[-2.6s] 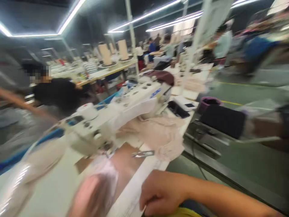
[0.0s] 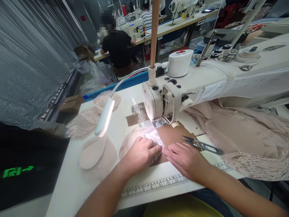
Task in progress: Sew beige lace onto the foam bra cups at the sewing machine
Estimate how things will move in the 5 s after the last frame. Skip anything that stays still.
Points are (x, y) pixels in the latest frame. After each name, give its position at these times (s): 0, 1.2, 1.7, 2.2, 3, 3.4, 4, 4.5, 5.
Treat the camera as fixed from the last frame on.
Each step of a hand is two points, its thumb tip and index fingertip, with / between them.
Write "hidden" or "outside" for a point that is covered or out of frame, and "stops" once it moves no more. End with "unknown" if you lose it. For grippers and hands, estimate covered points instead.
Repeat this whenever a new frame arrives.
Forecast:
foam bra cup with beige lace: (142, 142) (140, 141) (140, 142) (142, 141) (136, 127) (136, 125) (134, 124) (145, 143) (147, 148)
left hand: (155, 153)/(161, 147) (151, 149)/(160, 139) (151, 148)/(157, 136) (148, 144)/(156, 132) (145, 133)/(153, 125) (148, 136)/(157, 131) (147, 131)/(155, 127) (146, 136)/(144, 136) (152, 141)/(157, 135)
right hand: (171, 155)/(164, 153) (176, 150)/(165, 149) (176, 150)/(164, 147) (173, 145)/(166, 146) (168, 136)/(158, 133) (167, 135)/(158, 132) (166, 132)/(156, 131) (167, 131)/(159, 131) (165, 133)/(161, 136)

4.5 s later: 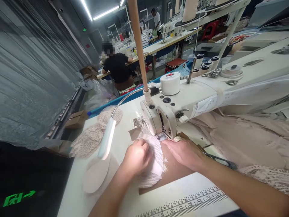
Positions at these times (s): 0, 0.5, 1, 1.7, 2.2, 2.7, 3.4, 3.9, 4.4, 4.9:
foam bra cup with beige lace: (150, 160) (153, 166) (151, 162) (147, 152) (144, 148) stops
left hand: (150, 151)/(148, 151) (157, 157)/(162, 149) (155, 156)/(160, 145) (154, 150)/(161, 144) (158, 151)/(161, 144) (157, 150)/(159, 142) (158, 154)/(162, 147) (159, 154)/(162, 146) (160, 154)/(161, 143) (158, 152)/(157, 142)
right hand: (171, 144)/(164, 145) (170, 147)/(166, 150) (170, 149)/(163, 148) (170, 148)/(162, 146) (169, 148)/(163, 148) (169, 146)/(161, 145) (171, 149)/(161, 147) (171, 149)/(162, 146) (171, 150)/(163, 148) (171, 147)/(163, 144)

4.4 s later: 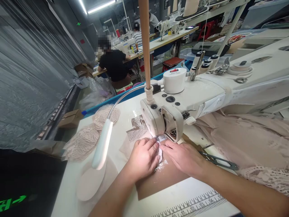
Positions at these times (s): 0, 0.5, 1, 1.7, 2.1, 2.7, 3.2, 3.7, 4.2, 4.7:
foam bra cup with beige lace: (143, 149) (141, 148) (141, 147) (141, 147) (140, 146) (138, 146) (134, 139) (125, 138) stops
foam bra cup with beige lace: (93, 182) (93, 182) (93, 182) (93, 182) (93, 182) (93, 182) (93, 182) (93, 182) (90, 194) (167, 185)
left hand: (160, 156)/(160, 144) (158, 154)/(157, 143) (161, 158)/(163, 155) (160, 160)/(163, 154) (159, 160)/(162, 154) (157, 154)/(159, 148) (148, 144)/(151, 138) (139, 140)/(142, 134) (90, 180)/(84, 181) (154, 167)/(157, 156)
right hand: (172, 151)/(162, 149) (171, 148)/(162, 145) (171, 153)/(165, 155) (171, 153)/(162, 150) (171, 147)/(162, 145) (171, 150)/(160, 146) stops

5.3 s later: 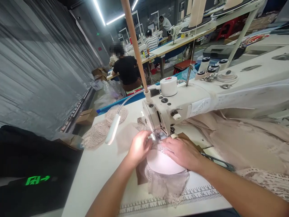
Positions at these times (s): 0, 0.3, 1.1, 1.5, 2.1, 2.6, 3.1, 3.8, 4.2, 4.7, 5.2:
foam bra cup with beige lace: (167, 167) (167, 166) (152, 155) (151, 156) (149, 151) (148, 151) (148, 150) (150, 149) (150, 149) (148, 151) (148, 152)
left hand: (152, 140)/(155, 140) (161, 156)/(161, 146) (152, 148)/(159, 143) (158, 153)/(159, 147) (153, 146)/(157, 142) (155, 152)/(161, 145) (143, 144)/(139, 148) (152, 145)/(151, 139) (150, 147)/(147, 143) (156, 148)/(162, 144) (154, 149)/(162, 144)
right hand: (166, 148)/(163, 147) (165, 146)/(161, 144) (168, 140)/(164, 143) (169, 146)/(168, 152) (169, 142)/(162, 143) (168, 141)/(164, 143) (163, 159)/(164, 162) (164, 150)/(163, 153) (166, 149)/(166, 154) (165, 149)/(163, 152) (170, 147)/(161, 144)

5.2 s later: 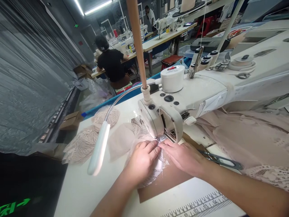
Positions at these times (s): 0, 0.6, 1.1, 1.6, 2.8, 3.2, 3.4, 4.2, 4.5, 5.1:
foam bra cup with beige lace: (148, 159) (148, 160) (148, 161) (149, 160) (145, 152) (145, 152) (145, 151) (146, 152) (146, 151) (146, 150)
left hand: (154, 155)/(162, 148) (155, 155)/(160, 147) (155, 155)/(161, 147) (156, 153)/(162, 145) (154, 154)/(156, 145) (156, 157)/(162, 150) (155, 156)/(161, 148) (157, 156)/(159, 145) (158, 156)/(160, 147) (159, 157)/(158, 144)
right hand: (171, 150)/(161, 148) (171, 149)/(161, 148) (172, 150)/(162, 149) (171, 150)/(161, 145) (172, 148)/(161, 147) (171, 151)/(163, 152) (173, 152)/(163, 153) (174, 150)/(163, 148) (173, 153)/(166, 155) (174, 158)/(166, 160)

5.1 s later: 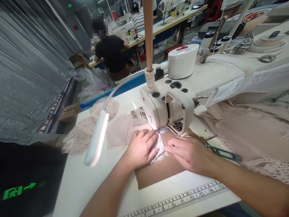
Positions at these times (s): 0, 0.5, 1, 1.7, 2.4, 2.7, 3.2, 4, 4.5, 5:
foam bra cup with beige lace: (146, 141) (146, 141) (146, 139) (146, 139) (146, 138) (146, 139) (146, 140) (142, 134) (139, 131) (145, 146)
left hand: (159, 149)/(158, 136) (159, 150)/(161, 140) (158, 150)/(157, 153) (158, 151)/(159, 153) (161, 155)/(162, 151) (161, 154)/(162, 151) (157, 146)/(160, 138) (152, 142)/(159, 136) (148, 139)/(156, 133) (154, 149)/(153, 147)
right hand: (174, 149)/(165, 151) (175, 153)/(168, 155) (176, 146)/(172, 152) (175, 156)/(169, 158) (176, 158)/(170, 159) (176, 151)/(171, 155) (175, 155)/(169, 157) (173, 141)/(162, 138) (173, 140)/(161, 137) (171, 143)/(161, 143)

